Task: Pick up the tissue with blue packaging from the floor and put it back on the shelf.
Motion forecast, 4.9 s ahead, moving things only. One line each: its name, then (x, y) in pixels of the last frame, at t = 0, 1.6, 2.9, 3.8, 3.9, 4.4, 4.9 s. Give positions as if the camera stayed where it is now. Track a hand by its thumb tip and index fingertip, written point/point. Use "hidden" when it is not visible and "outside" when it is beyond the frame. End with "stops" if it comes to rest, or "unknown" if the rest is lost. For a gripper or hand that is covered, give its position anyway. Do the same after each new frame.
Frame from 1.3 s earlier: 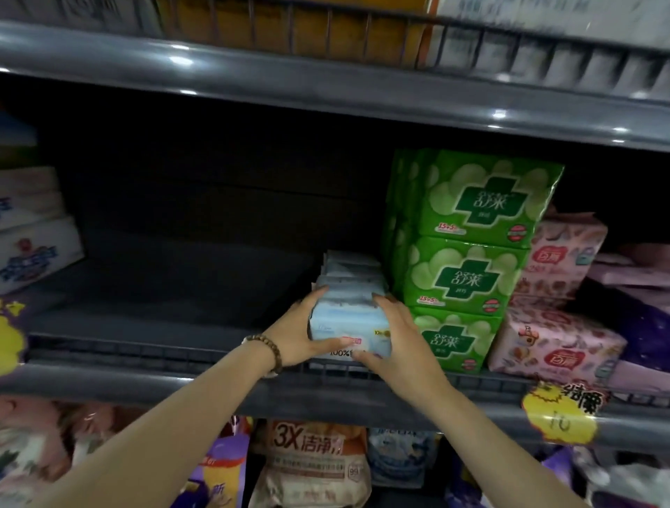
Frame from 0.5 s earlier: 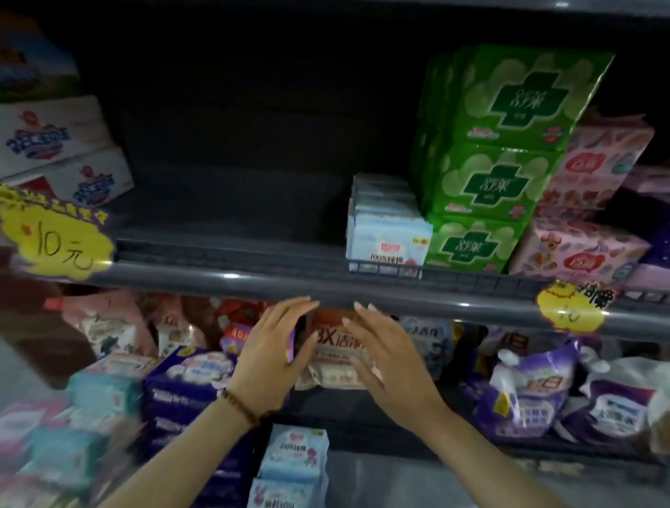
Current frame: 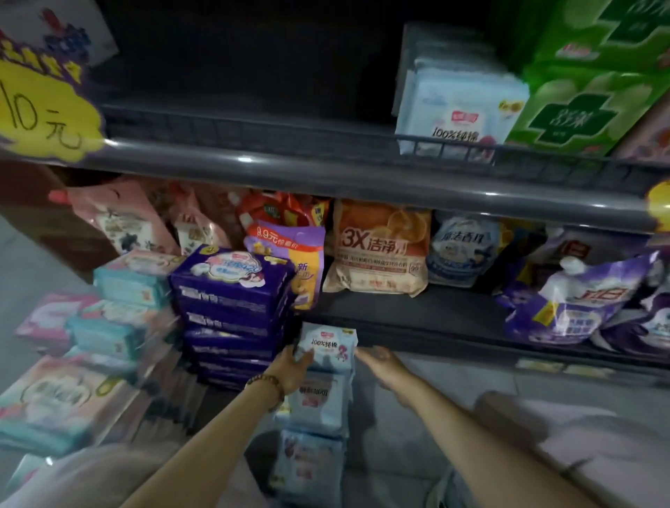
light blue tissue packs: (328, 347) (353, 380) (377, 364) outside outside outside outside
left hand: (314, 349)/(296, 346) (318, 377)/(305, 390) (370, 347)/(365, 320) outside (462, 5)/outside (452, 33)/outside (450, 15)/outside
right hand: (352, 347)/(363, 348) (353, 402)/(345, 406) (380, 364)/(367, 348) (483, 2)/outside (458, 29)/outside (486, 87)/(481, 27) (474, 97)/(462, 60)

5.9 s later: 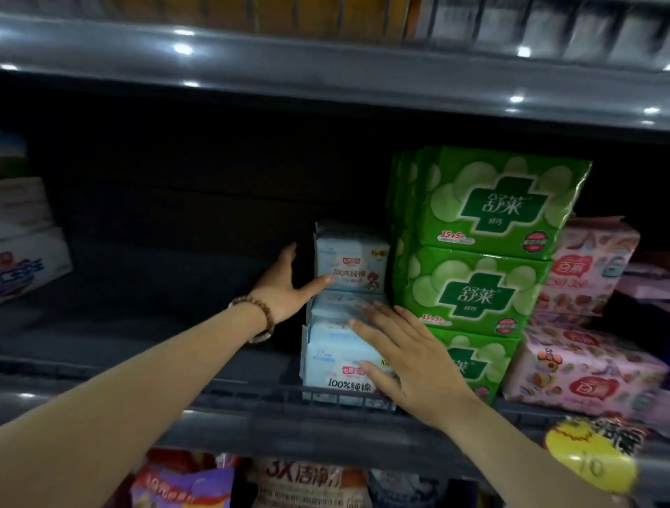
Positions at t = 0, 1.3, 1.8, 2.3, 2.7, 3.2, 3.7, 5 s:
light blue tissue packs: hidden outside outside outside outside (381, 359) (349, 299) hidden
left hand: (333, 276)/(301, 240) outside outside outside outside (357, 383)/(336, 264) (344, 306)/(340, 282) outside
right hand: (360, 354)/(354, 320) outside outside outside outside (368, 393)/(392, 293) (368, 314)/(369, 262) outside

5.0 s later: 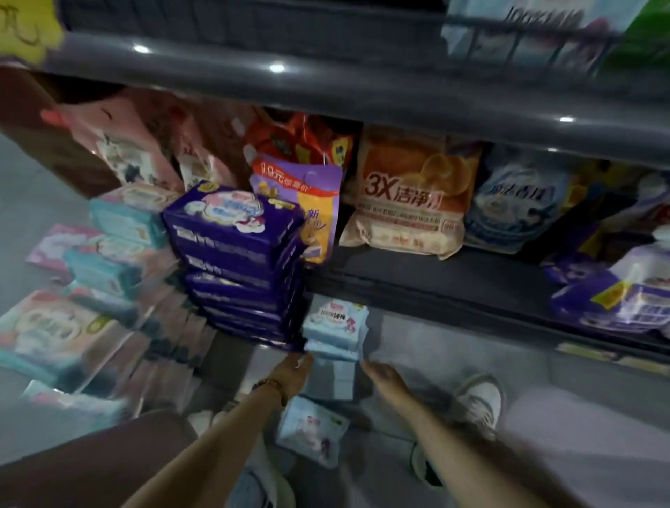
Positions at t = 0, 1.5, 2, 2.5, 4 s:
light blue tissue packs: (330, 379) (321, 381) (312, 427) (320, 422) outside
left hand: (313, 354)/(307, 354) (305, 398)/(309, 400) (295, 445)/(283, 422) (323, 413)/(325, 412) outside
right hand: (358, 360)/(361, 367) (332, 394)/(334, 388) (316, 441)/(330, 430) (321, 405)/(314, 416) outside

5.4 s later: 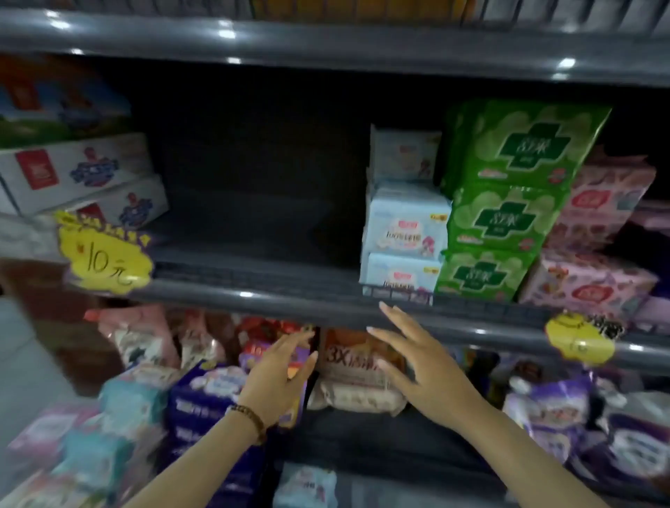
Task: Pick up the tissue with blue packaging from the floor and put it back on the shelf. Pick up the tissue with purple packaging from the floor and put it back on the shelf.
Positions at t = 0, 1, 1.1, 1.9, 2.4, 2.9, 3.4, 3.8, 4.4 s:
light blue tissue packs: (306, 488) (309, 500) (309, 497) outside (374, 453) (455, 297) (422, 150) (410, 164) (415, 167)
left hand: (314, 356)/(314, 332) (292, 480)/outside (294, 470)/(287, 505) (310, 505)/outside (362, 444)/(360, 444) (433, 291)/(398, 251) (413, 140)/(393, 141) (409, 169)/(395, 157) (350, 220)/(323, 192)
right hand: (372, 358)/(360, 323) (317, 489)/(322, 507) (318, 476)/(319, 489) outside (386, 469)/(392, 434) (483, 315)/(495, 246) (425, 158)/(444, 121) (419, 185)/(421, 139) (420, 217)/(413, 169)

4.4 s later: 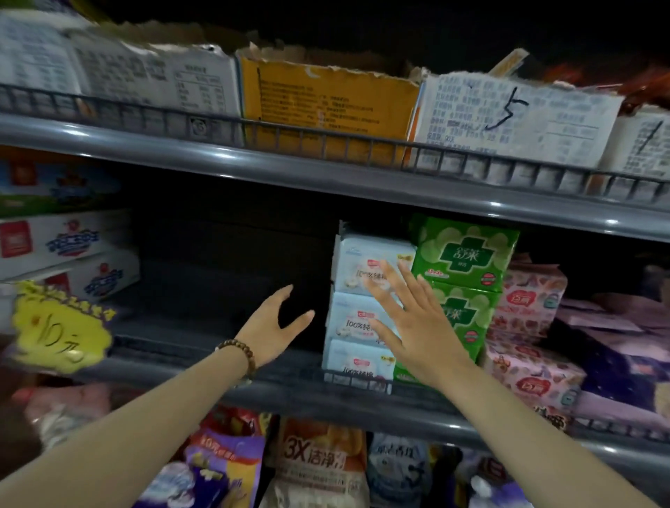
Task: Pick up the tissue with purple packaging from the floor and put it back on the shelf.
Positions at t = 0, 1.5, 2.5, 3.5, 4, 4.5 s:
purple tissue packs: (183, 487) (167, 506) (251, 306) (292, 309) (299, 306) (291, 303)
left hand: (313, 309)/(292, 280) (170, 463)/(150, 503) (228, 308)/(224, 271) (284, 311)/(281, 272) (283, 345)/(285, 312) (248, 338)/(256, 312)
right hand: (372, 313)/(367, 272) (184, 483)/outside (253, 322)/(293, 268) (280, 322)/(283, 307) (287, 330)/(310, 311) (261, 342)/(279, 316)

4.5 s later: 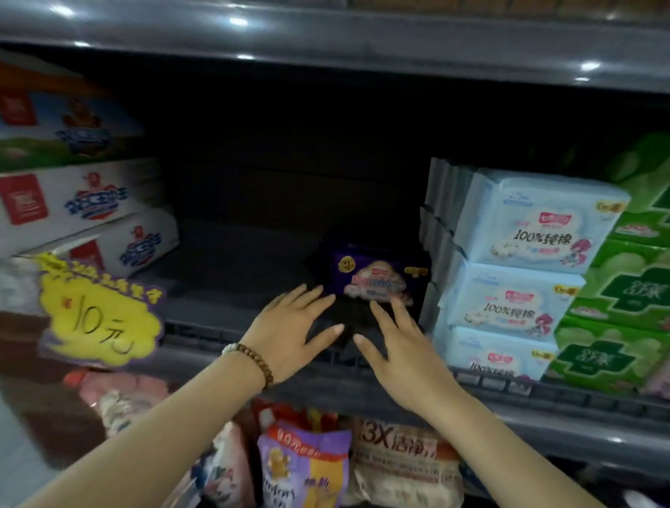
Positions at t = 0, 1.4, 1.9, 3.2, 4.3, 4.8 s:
purple tissue packs: hidden outside outside (356, 310) (379, 314) (379, 314)
left hand: (343, 328)/(337, 287) outside outside (341, 312)/(319, 282) (314, 346)/(294, 296) outside
right hand: (355, 331)/(369, 292) outside outside (369, 332)/(397, 278) (367, 391)/(362, 351) outside

